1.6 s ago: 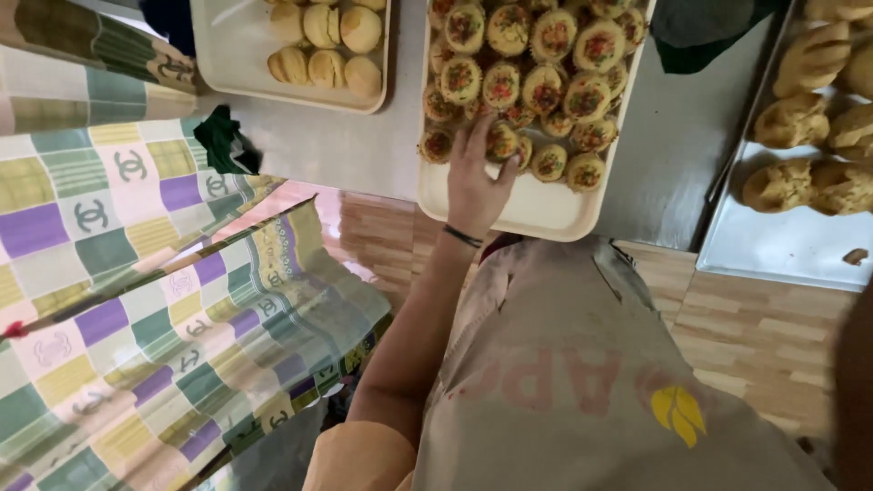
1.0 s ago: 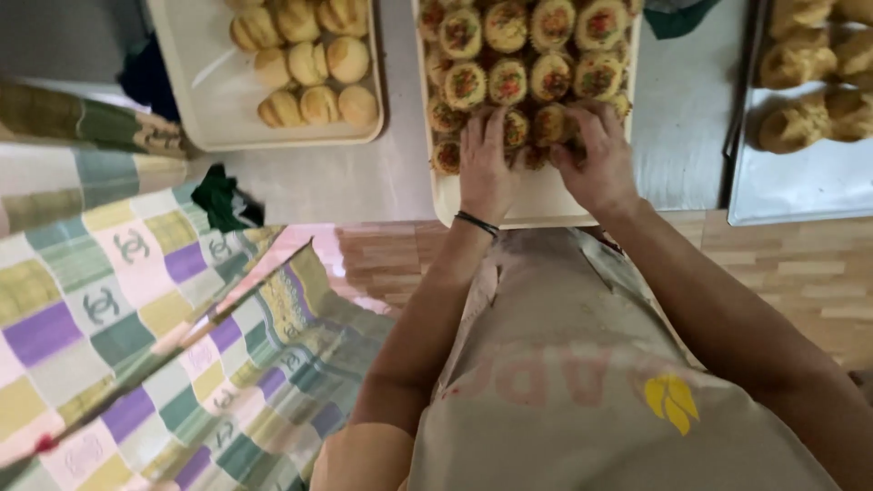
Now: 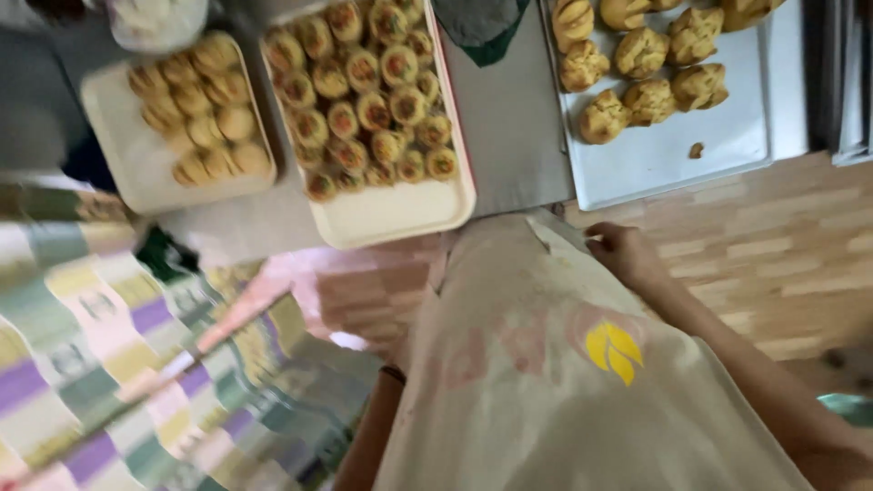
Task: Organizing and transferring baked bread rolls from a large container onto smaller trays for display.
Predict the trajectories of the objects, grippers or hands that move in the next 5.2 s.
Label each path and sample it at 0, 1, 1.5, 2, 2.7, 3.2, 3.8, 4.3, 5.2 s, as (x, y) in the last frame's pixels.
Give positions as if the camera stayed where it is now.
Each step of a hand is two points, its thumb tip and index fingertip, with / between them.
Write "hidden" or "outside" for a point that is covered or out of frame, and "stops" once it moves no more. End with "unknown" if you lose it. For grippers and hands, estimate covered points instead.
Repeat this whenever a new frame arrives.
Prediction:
cream tray of topped buns: (368, 116) (379, 119) (398, 126) (383, 133) (348, 315) (431, 277) (430, 344) outside outside
left hand: (422, 311)/(404, 295) (362, 211)/(359, 193) (385, 202)/(382, 197) (435, 209)/(423, 199) (423, 340)/(388, 325) (481, 306)/(447, 290) (519, 378)/(473, 369) outside outside
right hand: (597, 243)/(591, 228) (496, 168)/(507, 169) (530, 161)/(536, 142) (507, 167)/(492, 136) (485, 296)/(442, 268) unknown

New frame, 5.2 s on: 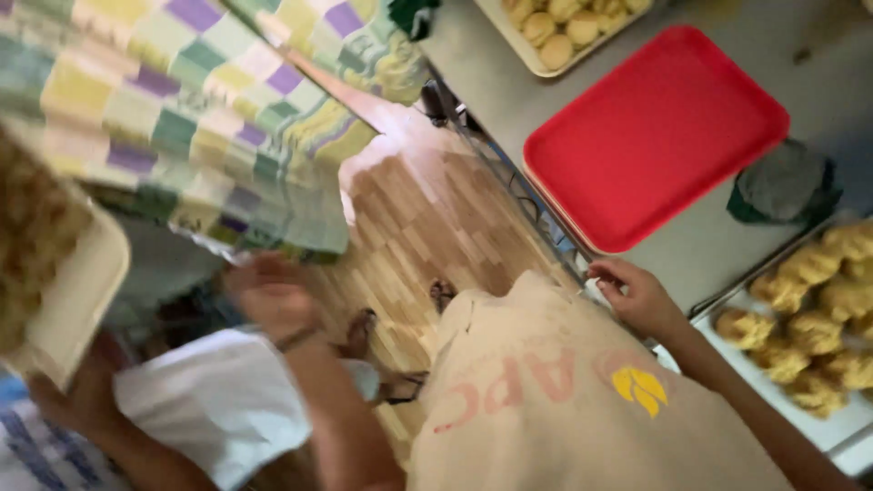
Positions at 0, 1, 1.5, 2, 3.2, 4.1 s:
cream tray of plain and scored rolls: (562, 25) (549, 22) outside (496, 18) (644, 149) (644, 149)
left hand: (243, 271)/(250, 266) outside outside (420, 6)/(409, 16) (516, 214)/(502, 208) (509, 139)/(518, 119)
right hand: (597, 285)/(589, 264) (558, 132)/(562, 123) (600, 45)/(599, 59) (586, 116)/(585, 126) (638, 277)/(646, 268) (647, 320)/(658, 311)

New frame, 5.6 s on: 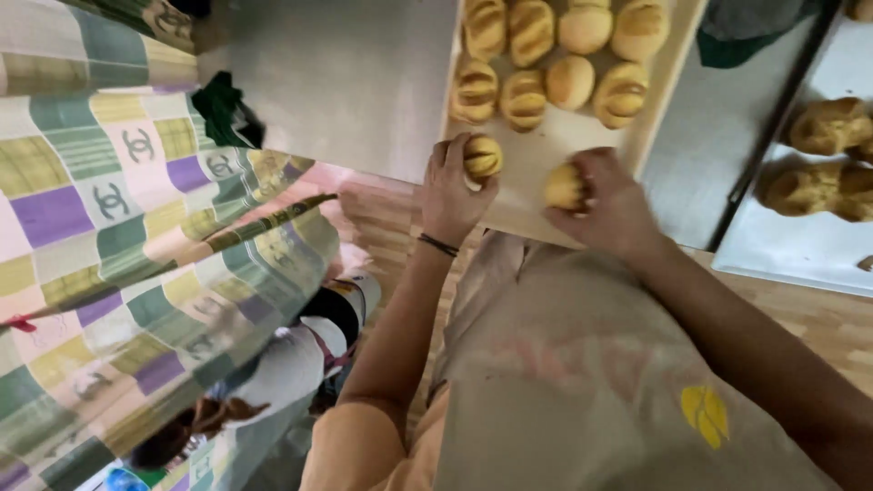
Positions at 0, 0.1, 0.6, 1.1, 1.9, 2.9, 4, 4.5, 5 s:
scored golden roll: (621, 94) (621, 94) (621, 94) (608, 89) outside stops
scored golden roll: (482, 157) (468, 141) (458, 131) (458, 134) hidden (472, 151) stops
scored golden roll: (566, 188) (519, 160) (502, 144) (512, 156) stops
scored golden roll: hidden hidden hidden hidden outside (667, 195) (485, 135) (501, 115) (501, 115)
scored oval roll: hidden hidden hidden hidden hidden (796, 33) (515, 49) stops
left hand: (485, 168)/(473, 131) (479, 170)/(453, 123) (485, 178)/(466, 118) (495, 166)/(479, 118) (554, 9)/outside (678, 224)/(665, 158) (499, 165)/(476, 105) (524, 202)/(491, 157) (458, 210)/(440, 173)
right hand: (568, 199)/(591, 151) (515, 195)/(533, 141) (511, 170)/(531, 120) (586, 117)/(626, 64) (858, 27)/outside (757, 56)/outside (793, 138)/(835, 99) unknown

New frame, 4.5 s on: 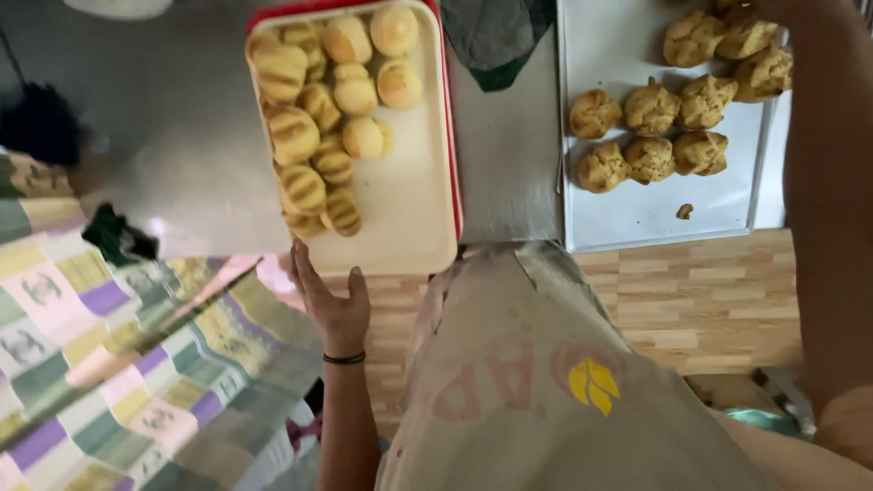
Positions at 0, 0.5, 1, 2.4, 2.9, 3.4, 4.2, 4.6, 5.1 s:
smooth round roll: hidden hidden hidden hidden hidden (528, 95) (394, 168) (401, 165) (402, 167)
left hand: (357, 271)/(301, 246) (310, 291)/(278, 266) (327, 290)/(302, 269) (541, 259)/(543, 228) (491, 295)/(483, 263) (364, 303)/(352, 277) (276, 281)/(270, 252) (277, 266)/(268, 237) (376, 276)/(372, 243)

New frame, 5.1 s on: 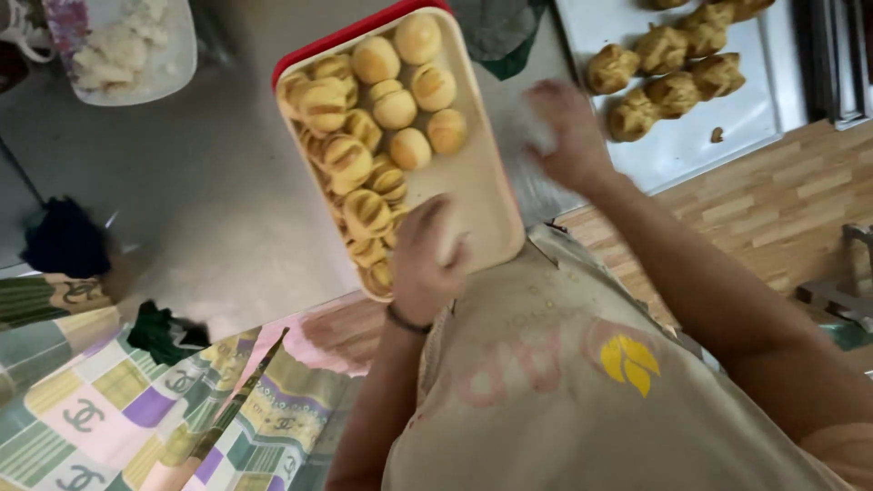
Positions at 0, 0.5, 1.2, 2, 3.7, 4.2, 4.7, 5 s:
smooth round roll: (446, 131) (446, 131) (446, 131) (446, 131) (399, 74) (407, 73) stops
smooth round roll: (409, 149) (409, 149) (409, 149) (409, 149) (360, 85) (319, 113) (361, 96) (361, 96)
craggy cracked-top roll: (632, 115) (625, 122) (436, 195) (428, 197) (423, 201) (423, 201) (413, 156) (419, 152)
craggy cracked-top roll: (674, 94) (674, 94) (486, 179) (467, 180) (463, 178) (463, 178) (452, 132) (456, 137)
left hand: (464, 230)/(451, 199) (641, 146)/(623, 106) (452, 207)/(420, 173) (445, 217)/(423, 185) (384, 104)/(349, 65) (401, 128)/(364, 83) (431, 176)/(420, 143) (464, 171)/(433, 139)
right hand: (542, 136)/(541, 90) (701, 119)/(723, 61) (495, 189)/(498, 145) (474, 202)/(464, 153) (403, 95)/(405, 43) (461, 169)/(450, 106) (462, 156)/(450, 107) (538, 123)/(550, 63)

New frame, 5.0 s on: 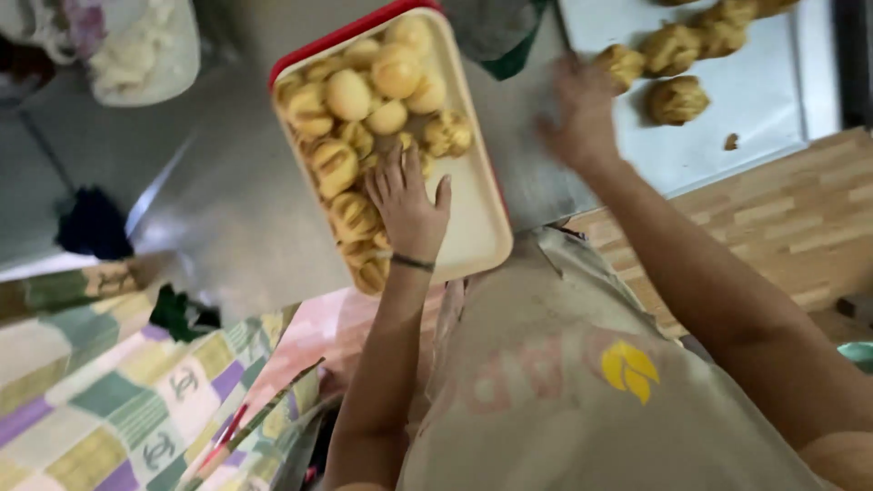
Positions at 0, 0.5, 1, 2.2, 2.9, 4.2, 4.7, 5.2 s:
craggy cracked-top roll: (618, 68) (622, 90) (469, 220) (424, 223) stops
craggy cracked-top roll: (675, 100) (667, 107) (526, 183) (465, 200) stops
craggy cracked-top roll: (671, 48) (671, 48) (671, 48) (671, 48) (472, 280) (445, 262) stops
craggy cracked-top roll: (723, 27) (723, 27) hidden (701, 86) (545, 218) (487, 244) stops
craggy cracked-top roll: hidden hidden hidden (685, 3) hidden (724, 82) (713, 120) (435, 152)
craggy cracked-top roll: hidden outside outside outside hidden outside (681, 77) (389, 166)
left hand: (456, 176)/(424, 144) (621, 119)/(631, 76) (491, 233)/(481, 197) (618, 172)/(627, 123) (500, 274)/(479, 249) (688, 62)/(692, 27) (694, 88)/(680, 49) (412, 167)/(371, 143)
right hand: (536, 126)/(549, 66) (657, 127)/(690, 75) (533, 200)/(537, 144) (675, 128)/(687, 71) (550, 231)/(562, 173) (692, 121)/(717, 101) (692, 135)/(719, 87) (438, 172)/(440, 116)

